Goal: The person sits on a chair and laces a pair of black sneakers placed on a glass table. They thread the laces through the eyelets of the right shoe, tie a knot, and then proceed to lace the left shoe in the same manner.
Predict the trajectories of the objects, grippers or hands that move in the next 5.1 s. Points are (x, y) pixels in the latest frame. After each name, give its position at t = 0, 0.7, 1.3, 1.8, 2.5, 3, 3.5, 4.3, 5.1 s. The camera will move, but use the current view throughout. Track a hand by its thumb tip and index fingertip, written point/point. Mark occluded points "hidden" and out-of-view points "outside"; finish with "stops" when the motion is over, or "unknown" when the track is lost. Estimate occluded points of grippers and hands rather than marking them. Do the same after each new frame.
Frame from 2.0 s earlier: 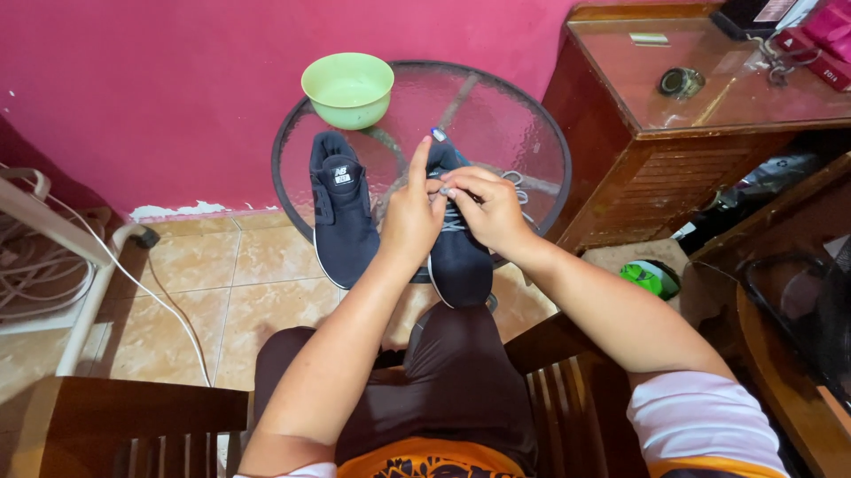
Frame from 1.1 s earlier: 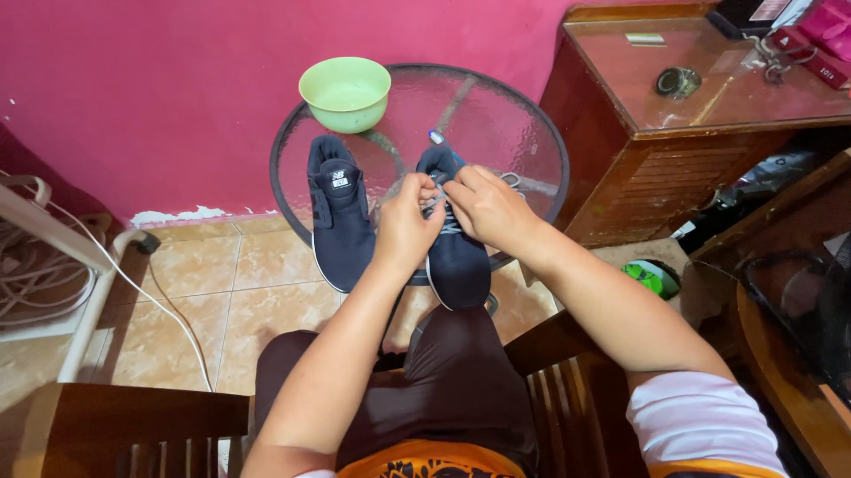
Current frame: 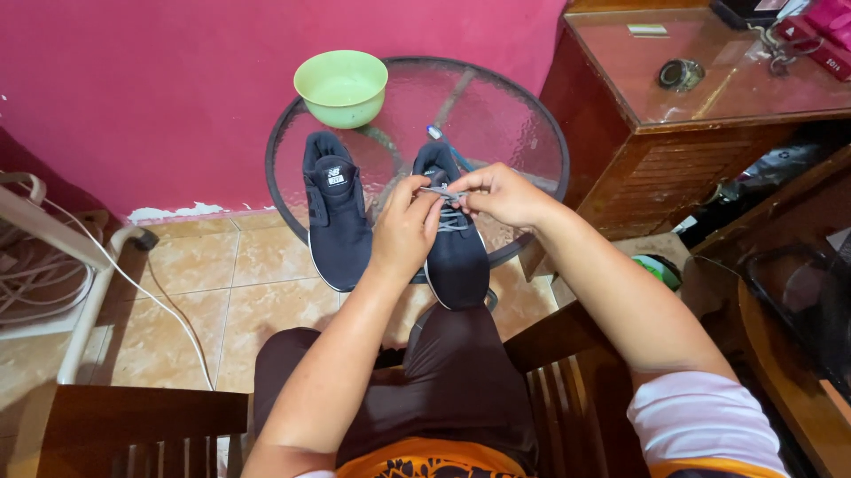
dark navy sneaker: (452, 232) (452, 232) (452, 232) (452, 232) (445, 229) (434, 204) (437, 171) (452, 157) (457, 151)
grey shoelace: (448, 200) (448, 204) (444, 206) (444, 210) (437, 156) stops
grey shoelace: (497, 195) (497, 195) (497, 195) (497, 195) (497, 195) (497, 195) (477, 196) (491, 145) (455, 164)
left hand: (439, 198)/(436, 195) (425, 207)/(421, 209) (429, 216)/(421, 209) (424, 217)/(418, 217) (472, 318)/(459, 287) (451, 282)/(446, 259) (449, 240)/(447, 225) (462, 227)/(460, 214) (465, 223)/(464, 202)
right hand: (460, 199)/(446, 193) (467, 190)/(463, 190) (470, 193)/(464, 187) (473, 194)/(472, 190) (479, 257)/(492, 248) (508, 183)/(504, 177) (497, 202)/(497, 179) (532, 141)/(526, 132) (504, 154)/(496, 151)

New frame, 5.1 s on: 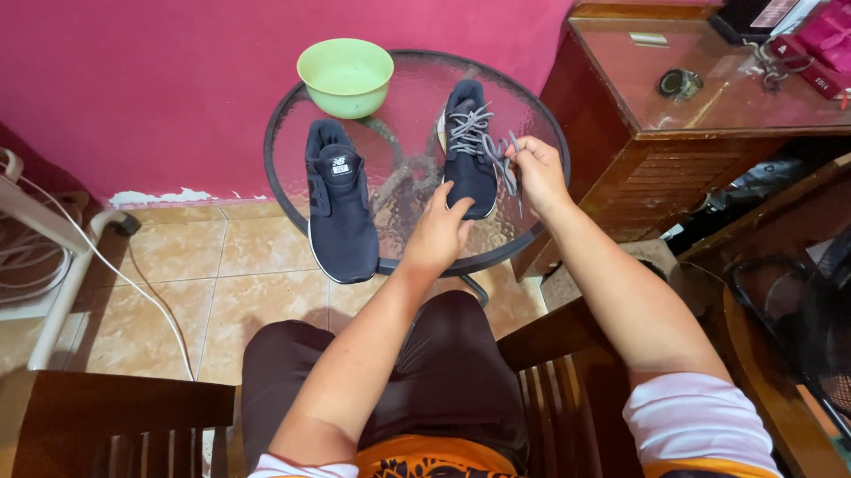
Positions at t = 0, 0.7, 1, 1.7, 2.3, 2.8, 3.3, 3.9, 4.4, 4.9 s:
dark navy sneaker: (468, 150) (473, 166) (475, 171) (467, 171) stops
grey shoelace: (504, 162) (509, 164) (509, 167) (464, 191) (441, 166) (426, 245) (445, 293) (452, 218) (455, 232) (473, 216)
left hand: (470, 223)/(469, 202) (484, 246)/(481, 232) (490, 251)/(487, 232) (438, 256)/(405, 217) (328, 214)/(338, 200) (338, 239)/(361, 217) (440, 229)/(444, 224) (469, 226)/(473, 216) (480, 258)/(486, 244) (393, 294)/(396, 309)
right hand: (512, 155)/(504, 153) (514, 154)/(506, 152) (512, 155)/(504, 154) (479, 166)/(471, 165) (565, 113)/(555, 109) (508, 179)/(498, 174) (461, 220)/(450, 237) (495, 190)/(474, 201) (508, 174)/(485, 186) (595, 116)/(572, 127)

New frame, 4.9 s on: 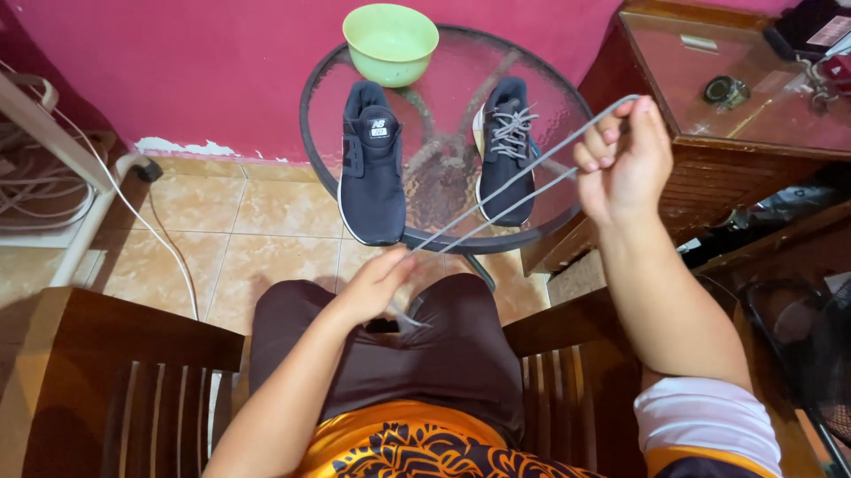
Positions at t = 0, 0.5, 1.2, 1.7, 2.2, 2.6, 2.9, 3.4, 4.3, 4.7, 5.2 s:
grey shoelace: (512, 183) (529, 178) (491, 275) (421, 240) (446, 208) (422, 215) (421, 219) (422, 224) (402, 228) (360, 178) (391, 177)
left hand: (413, 259)/(414, 274) (364, 290)/(378, 295) (344, 291)/(367, 274) (429, 246)/(422, 234) (403, 177)/(396, 166) (397, 172)/(395, 165) (392, 176)/(393, 168) (389, 173)/(399, 162) (365, 175)/(365, 180) (267, 200)/(264, 201) (355, 224)/(342, 226)
right hand: (648, 100)/(622, 108) (678, 84)/(660, 101) (545, 195)/(543, 200) (424, 244)/(417, 235) (422, 175)/(417, 171) (412, 162)/(404, 158) (409, 168)/(405, 165) (409, 169)/(410, 170) (392, 181)/(392, 165) (402, 178)/(412, 172) (360, 216)/(353, 214)

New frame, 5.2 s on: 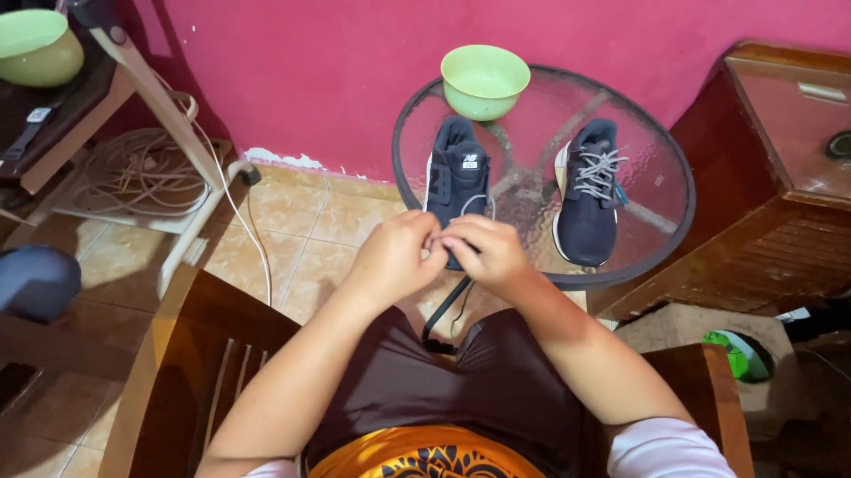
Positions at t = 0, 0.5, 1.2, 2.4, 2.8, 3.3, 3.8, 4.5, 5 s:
grey shoelace: (479, 206) (476, 234) (469, 283) (470, 289) (437, 197) (437, 193) (462, 195) (433, 199) (425, 198)
left hand: (439, 246)/(427, 246) (457, 202)/(431, 181) (433, 190)/(435, 184) (435, 199)/(431, 181) (428, 195)/(433, 192) (431, 196)/(436, 187) (386, 192)/(388, 195) (276, 216)/(272, 215) (143, 245)/(151, 244)
right hand: (445, 239)/(439, 236) (484, 206)/(476, 202) (453, 190)/(450, 187) (448, 187)/(445, 183) (447, 195)/(444, 194) (444, 194)/(438, 189) (485, 199)/(472, 185) (478, 233)/(489, 209) (507, 214)/(508, 225)

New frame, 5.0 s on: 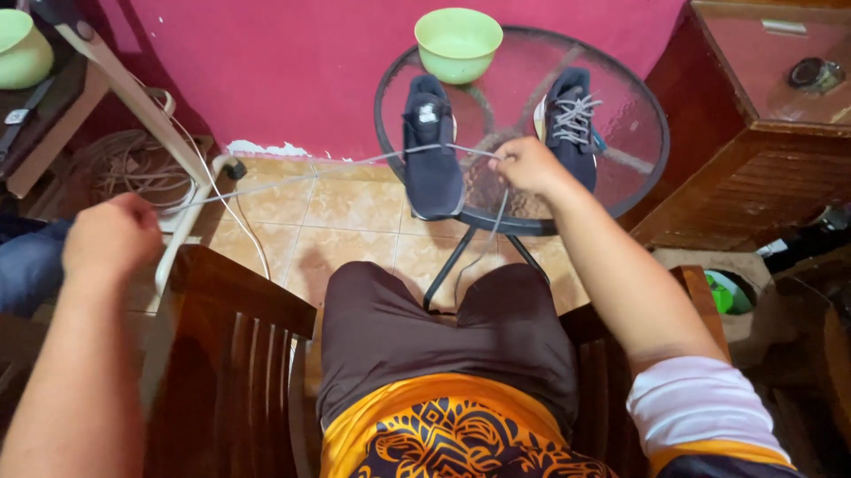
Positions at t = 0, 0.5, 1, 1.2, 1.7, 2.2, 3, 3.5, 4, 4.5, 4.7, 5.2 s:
dark navy sneaker with white tongue logo: (431, 147) (428, 163) (425, 159) (429, 159) (455, 151) (478, 143) stops
grey shoelace: (412, 151) (420, 160) (431, 161) (431, 159) (431, 147) (453, 142) (468, 135) (470, 139) (473, 141) (470, 139) (502, 144) (483, 135)
left hand: (146, 219)/(153, 220) (180, 240)/(182, 244) (362, 169)/(374, 143) (405, 162)/(411, 151) (358, 162)/(357, 171) (357, 194)/(354, 206) (305, 236)/(320, 231) (252, 205)/(264, 199) (243, 211)/(250, 206) (252, 204)/(259, 198) (303, 242)/(317, 243) (459, 144)/(448, 123)
right hand: (492, 163)/(494, 173) (525, 154)/(520, 144) (440, 135)/(458, 114) (443, 141)/(450, 147) (470, 134)/(478, 139) (495, 122)/(502, 113) (575, 206)/(558, 184) (740, 245)/(726, 238) (823, 256)/(813, 228) outside/(832, 242) (802, 247)/(779, 244) (516, 117)/(512, 112)

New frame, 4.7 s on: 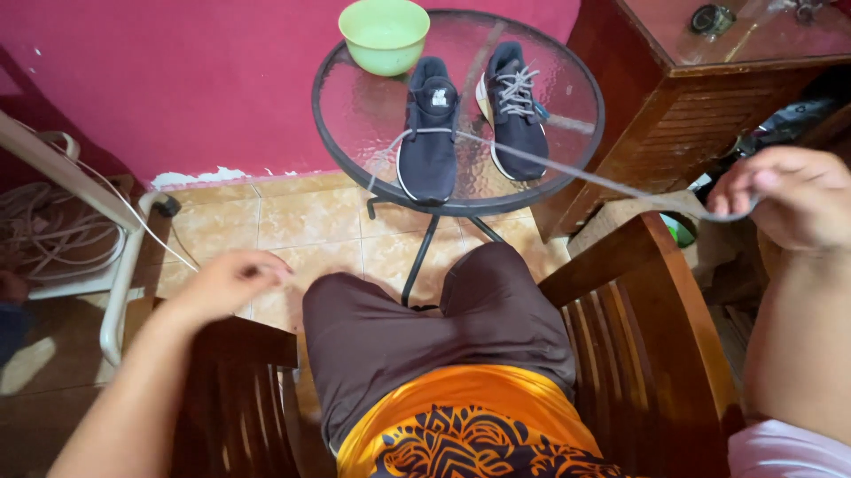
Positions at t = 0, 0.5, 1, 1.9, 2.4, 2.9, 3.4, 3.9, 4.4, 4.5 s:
grey shoelace: (459, 134) (438, 128) (407, 131) (410, 132) (398, 133) (392, 138) (392, 148) (400, 158) (385, 184) (389, 167)
left hand: (273, 274)/(288, 271) (415, 142)/(398, 121) (405, 133)/(405, 122) (394, 125)/(397, 122) (250, 168)/(242, 165) (195, 222)/(186, 223) (384, 212)/(376, 209) (401, 269)/(405, 265) (393, 253)/(391, 237) (429, 246)/(424, 217)
right hand: (753, 182)/(732, 184) (467, 105)/(462, 101) (420, 119)/(419, 120) (428, 124)/(416, 120) (458, 125)/(442, 115) (463, 132)/(448, 120) (437, 271)/(426, 264) (415, 318)/(412, 320) (467, 252)/(458, 253) (456, 248)/(448, 249)

